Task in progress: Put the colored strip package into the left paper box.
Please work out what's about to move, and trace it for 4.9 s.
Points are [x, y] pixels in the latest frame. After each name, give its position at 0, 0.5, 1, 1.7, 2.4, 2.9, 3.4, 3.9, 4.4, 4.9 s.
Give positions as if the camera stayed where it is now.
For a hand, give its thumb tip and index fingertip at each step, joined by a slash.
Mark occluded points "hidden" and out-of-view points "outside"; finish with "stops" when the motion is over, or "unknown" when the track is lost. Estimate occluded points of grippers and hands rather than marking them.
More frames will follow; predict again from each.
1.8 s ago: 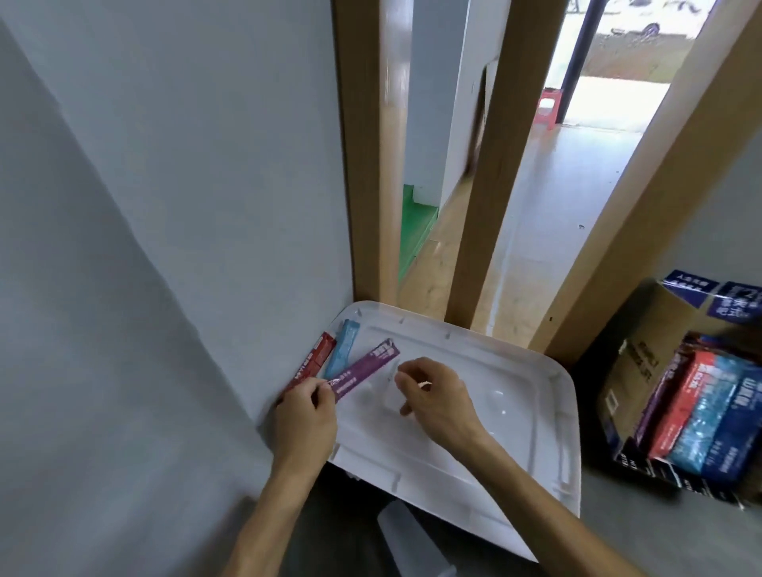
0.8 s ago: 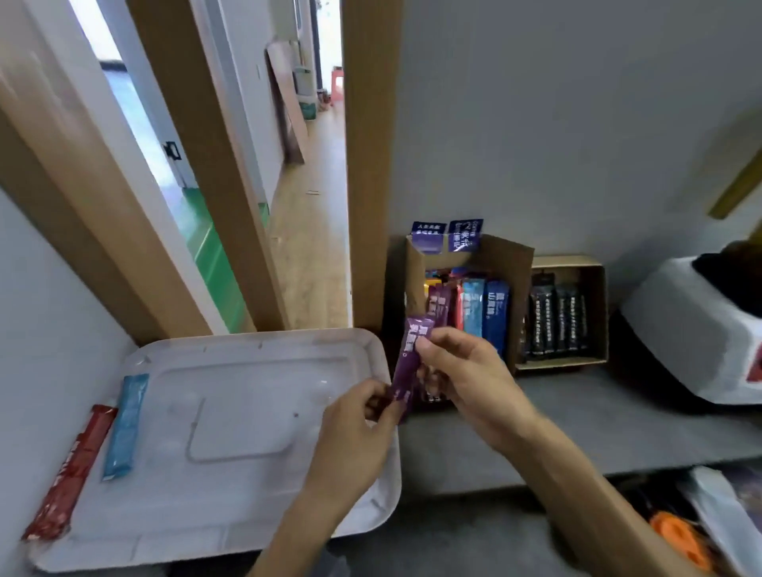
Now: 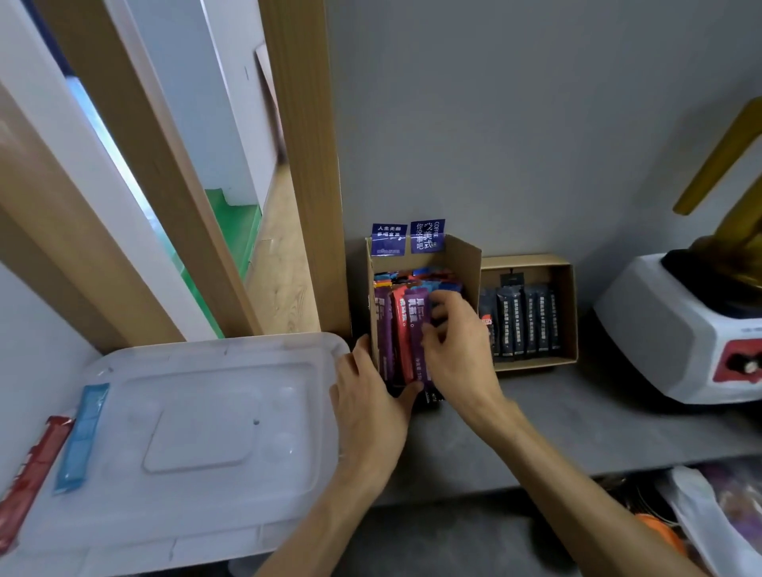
light blue strip packet: [82, 437] [82, 437] [82, 437] [82, 437] [88, 429] [208, 406] [346, 394] [438, 335] stops
left hand: [428, 377]/[366, 333] [413, 370]/[359, 329] [414, 373]/[361, 330] [228, 412]/[208, 395] [61, 463]/[66, 454] [153, 449]/[176, 437] [325, 430]/[322, 440] [440, 367]/[432, 349] [443, 387]/[435, 331] [414, 361]/[424, 300]
right hand: [426, 322]/[428, 296] [409, 347]/[410, 328] [414, 353]/[412, 332] [315, 369]/[310, 364] [148, 408]/[147, 390] [229, 358]/[212, 359] [370, 356]/[364, 350] [439, 297]/[433, 282] [446, 332]/[443, 300] [455, 350]/[485, 302]

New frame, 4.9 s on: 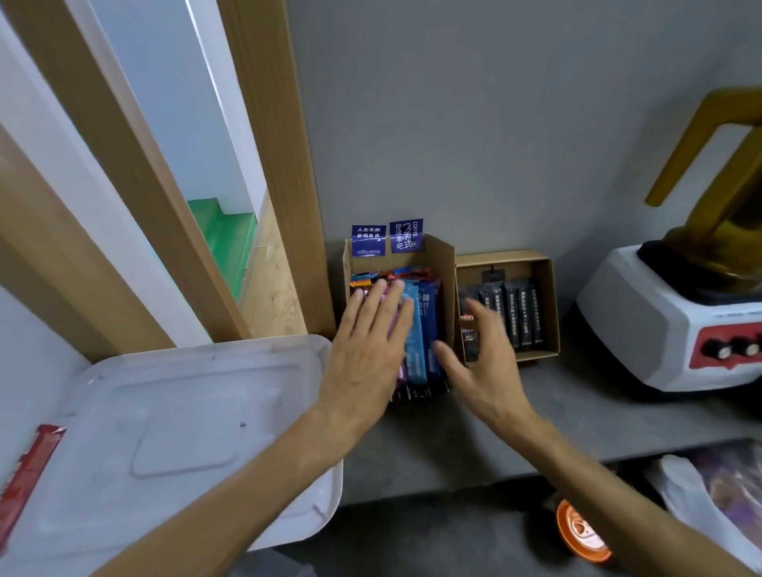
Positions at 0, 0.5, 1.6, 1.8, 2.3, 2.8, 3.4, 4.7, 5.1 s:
red strip packet: [26, 482] [26, 482] [26, 482] [26, 482] [16, 476] [45, 472] [103, 435] [416, 336] [411, 328]
left hand: [395, 359]/[403, 298] [423, 294]/[420, 265] [398, 313]/[402, 261] [286, 311]/[279, 290] [15, 501]/[7, 495] [8, 515]/[8, 504] [31, 483]/[9, 487] [390, 386]/[395, 362] [398, 408]/[419, 369]
right hand: [434, 345]/[463, 298] [411, 366]/[440, 336] [409, 375]/[455, 340] [383, 382]/[400, 368] [172, 427]/[178, 422] [108, 448]/[113, 445] [142, 409]/[140, 410] [410, 292]/[400, 280] [403, 305]/[399, 282]

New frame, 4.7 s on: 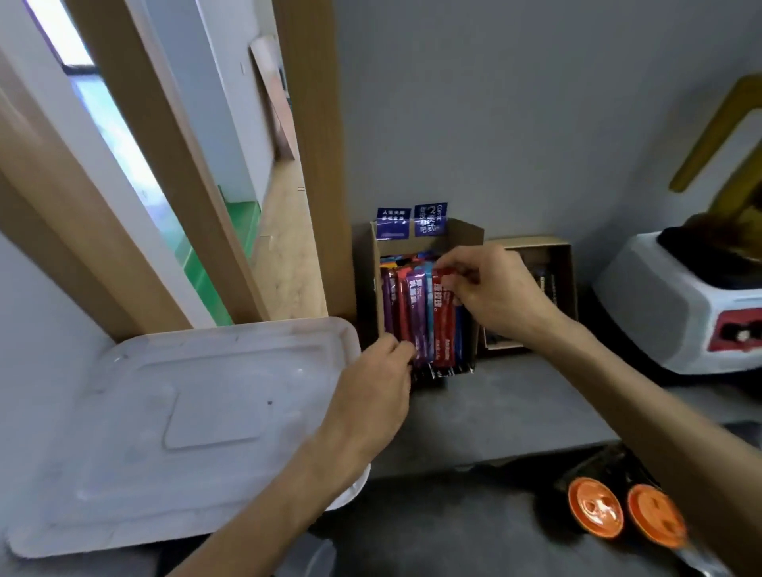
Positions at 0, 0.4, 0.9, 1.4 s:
red strip packet: [444, 316] [447, 310] [461, 308] [466, 303]
left hand: [422, 363]/[425, 341] [424, 387]/[445, 350] [429, 371]/[460, 337] [418, 379]/[454, 343]
right hand: [441, 272]/[431, 260] [433, 286]/[428, 263] [454, 308]/[453, 273] [445, 276]/[467, 236]

